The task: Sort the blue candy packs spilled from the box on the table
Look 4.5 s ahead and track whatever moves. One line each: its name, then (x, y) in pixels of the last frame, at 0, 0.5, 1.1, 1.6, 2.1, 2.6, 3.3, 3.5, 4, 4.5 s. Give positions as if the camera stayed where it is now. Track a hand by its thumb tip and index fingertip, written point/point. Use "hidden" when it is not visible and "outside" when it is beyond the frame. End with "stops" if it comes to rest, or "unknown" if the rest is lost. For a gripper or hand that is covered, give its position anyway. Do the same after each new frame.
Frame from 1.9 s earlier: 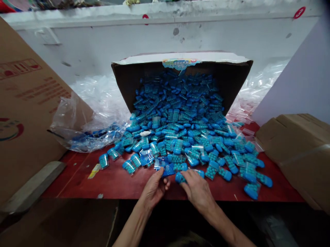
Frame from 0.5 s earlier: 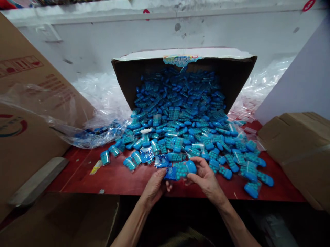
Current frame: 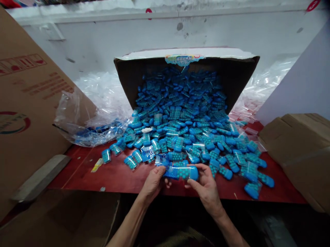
blue candy pack: (186, 173) (181, 173) (179, 173) (179, 172) (62, 210) (84, 233) stops
blue printed label sleeve: (172, 172) (175, 170) (176, 170) (176, 169) (62, 211) (84, 233) stops
blue printed label sleeve: hidden hidden hidden hidden hidden hidden (173, 172) (175, 173) (173, 167) (163, 170)
left hand: (166, 167)/(168, 176) (170, 166)/(174, 166) (177, 172)/(180, 170) (180, 174)/(184, 175) (79, 205)/(95, 188) (159, 169)/(158, 170) (175, 167)/(174, 168) (177, 167)/(176, 168) (170, 165)/(170, 169) (160, 169)/(161, 173)
right hand: (189, 179)/(195, 167) (182, 182)/(190, 172) (185, 179)/(185, 165) (183, 181)/(181, 166) (175, 170)/(171, 168) (167, 157)/(167, 160) (177, 168)/(178, 154) (178, 169)/(179, 158) (177, 159)/(174, 156) (172, 156)/(168, 149)

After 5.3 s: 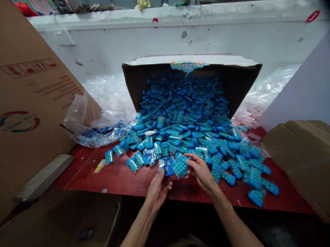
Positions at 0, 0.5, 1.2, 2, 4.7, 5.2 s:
blue candy pack: (181, 165) (183, 167) (184, 172) (178, 182) hidden hidden
blue printed label sleeve: (168, 170) (170, 173) (172, 174) (175, 181) hidden hidden
left hand: (165, 169)/(167, 173) (166, 170)/(167, 174) (169, 170)/(170, 173) (175, 174)/(180, 176) unknown
right hand: (187, 160)/(185, 155) (188, 162)/(188, 157) (189, 174)/(191, 166) (183, 186)/(184, 166) unknown

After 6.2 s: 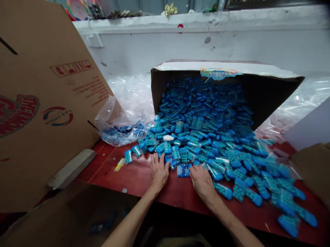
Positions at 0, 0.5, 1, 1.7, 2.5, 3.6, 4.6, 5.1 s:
stack of blue label sleeves: (184, 170) (169, 159) (170, 161) (167, 160) (169, 167) (179, 164) (189, 171) (187, 167)
right hand: (191, 172)/(188, 173) (172, 161)/(174, 160) (176, 160)/(176, 160) (175, 162)/(172, 161) (180, 171)/(175, 166) (183, 160)/(182, 162) (192, 157)/(196, 164) (200, 175)/(195, 174)

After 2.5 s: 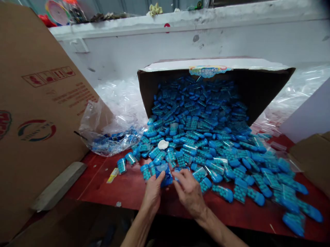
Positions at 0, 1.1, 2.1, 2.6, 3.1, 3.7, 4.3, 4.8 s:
blue candy pack: hidden hidden hidden hidden hidden (207, 190) (213, 176) (214, 182)
blue printed label sleeve: hidden hidden (187, 170) (187, 177) (189, 183) stops
stack of blue label sleeves: (164, 175) (175, 170) (186, 177) (183, 174) stops
right hand: (176, 178)/(171, 172) (179, 165)/(178, 167) (188, 162)/(193, 169) (198, 180)/(193, 179) (193, 174)/(191, 162) (202, 194)/(195, 181) (215, 175)/(212, 163) (213, 185)/(211, 171)

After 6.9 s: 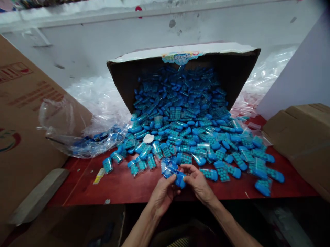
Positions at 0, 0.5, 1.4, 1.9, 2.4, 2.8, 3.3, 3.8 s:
blue candy pack: (178, 178) (179, 176) (103, 176) stops
blue printed label sleeve: (173, 174) (174, 172) (100, 178) stops
blue printed label sleeve: hidden hidden (166, 165) (168, 161) (173, 167) (174, 169) (171, 169) (170, 171)
left hand: (175, 174)/(178, 171) (178, 174)/(181, 171) (135, 169)/(136, 168) (166, 160)/(167, 161) (172, 164)/(174, 164) (171, 164)/(172, 169) (167, 166)/(168, 172) (167, 167)/(169, 172)
right hand: (185, 178)/(183, 166) (184, 177)/(182, 165) (171, 169)/(168, 169) (169, 165)/(167, 161) (173, 162)/(174, 168) (184, 164)/(182, 157) (184, 161)/(185, 161) (183, 167)/(180, 163)

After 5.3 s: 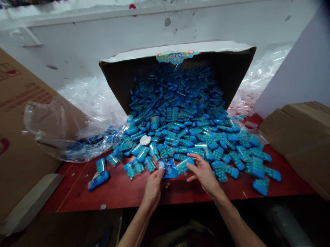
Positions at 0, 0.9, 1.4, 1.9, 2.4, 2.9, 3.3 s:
blue candy pack: (185, 165) (176, 175) (176, 178) (176, 177) (177, 176) (176, 177) (174, 176)
left hand: (165, 169)/(168, 175) (170, 171)/(172, 170) (173, 174)/(179, 177) (174, 174)/(179, 173) (175, 173)/(178, 171) (173, 172)/(177, 173) (169, 170)/(172, 172)
right hand: (187, 163)/(187, 155) (180, 179)/(180, 171) (180, 181)/(178, 173) (179, 184)/(178, 165) (182, 182)/(181, 166) (180, 181)/(182, 167) (176, 180)/(179, 172)

